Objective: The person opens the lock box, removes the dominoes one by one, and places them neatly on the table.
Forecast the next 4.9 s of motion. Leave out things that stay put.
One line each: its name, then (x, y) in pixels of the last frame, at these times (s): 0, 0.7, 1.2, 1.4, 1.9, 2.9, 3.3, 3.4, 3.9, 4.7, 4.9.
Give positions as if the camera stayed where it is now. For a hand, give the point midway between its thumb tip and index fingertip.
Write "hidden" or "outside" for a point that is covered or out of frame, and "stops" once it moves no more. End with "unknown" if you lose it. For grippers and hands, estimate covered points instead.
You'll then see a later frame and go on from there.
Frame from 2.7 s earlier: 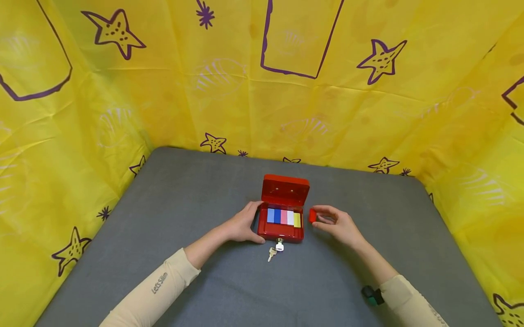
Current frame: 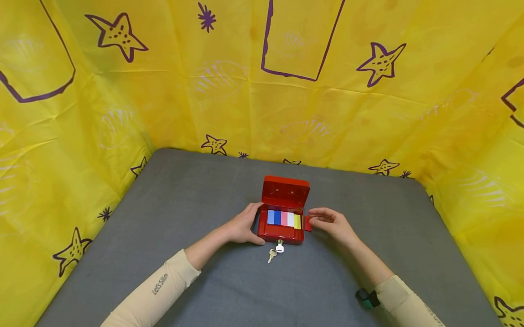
right hand: (308, 218) (293, 214) (279, 216) (274, 217) (267, 221) (263, 225) (263, 225) (263, 224) (265, 223) stops

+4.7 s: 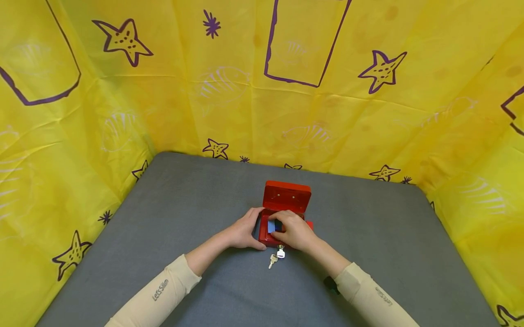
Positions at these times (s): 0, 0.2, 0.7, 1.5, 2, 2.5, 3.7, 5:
light blue domino: (272, 226) (273, 225) (276, 223) (290, 218) (305, 219) (316, 222) (318, 229) (318, 230)
right hand: (267, 228) (269, 227) (272, 225) (289, 219) (304, 220) (315, 224) (316, 232) (318, 226)

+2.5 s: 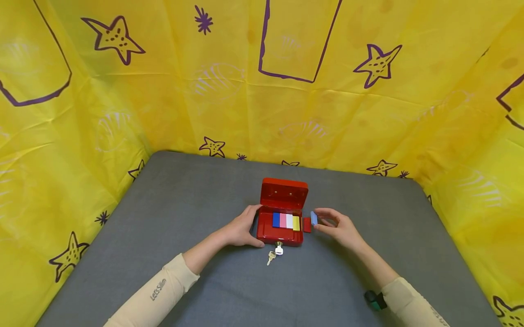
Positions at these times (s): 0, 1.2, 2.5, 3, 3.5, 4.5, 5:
right hand: (313, 220) (314, 228) (316, 222) (317, 220) (311, 218) (288, 218) (284, 219)

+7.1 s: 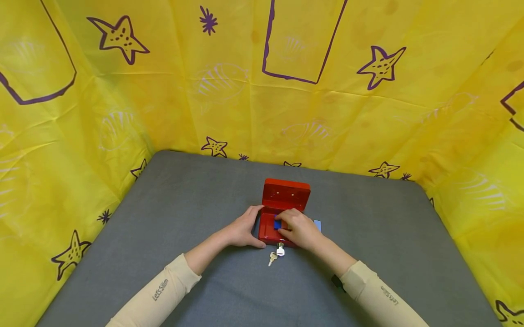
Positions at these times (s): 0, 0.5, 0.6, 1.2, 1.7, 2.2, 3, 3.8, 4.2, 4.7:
dark blue domino: (278, 224) (277, 224) (277, 224) (277, 224) (278, 222) (282, 220) (295, 216) (315, 218) (324, 221) (328, 224)
right hand: (274, 227) (273, 226) (273, 226) (273, 227) (275, 225) (279, 223) (295, 217) (315, 220) (324, 223) (326, 226)

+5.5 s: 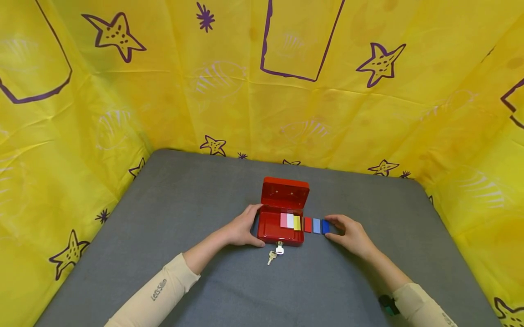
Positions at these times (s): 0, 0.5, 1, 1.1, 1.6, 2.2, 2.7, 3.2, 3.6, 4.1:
right hand: (324, 229) (324, 228) (324, 228) (324, 227) (325, 224) (324, 221) (313, 220) (303, 219) (295, 217) (290, 217)

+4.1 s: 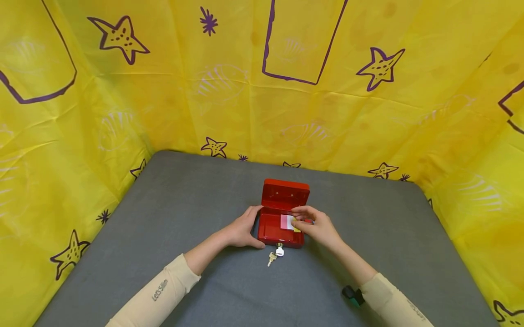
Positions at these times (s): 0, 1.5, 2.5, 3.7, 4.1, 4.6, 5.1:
pink domino: (284, 222) (283, 222) (281, 224) (282, 224) (284, 222) (289, 219) (299, 217)
right hand: (290, 219) (278, 226) (276, 227) (277, 226) (280, 224) (286, 221) (298, 218)

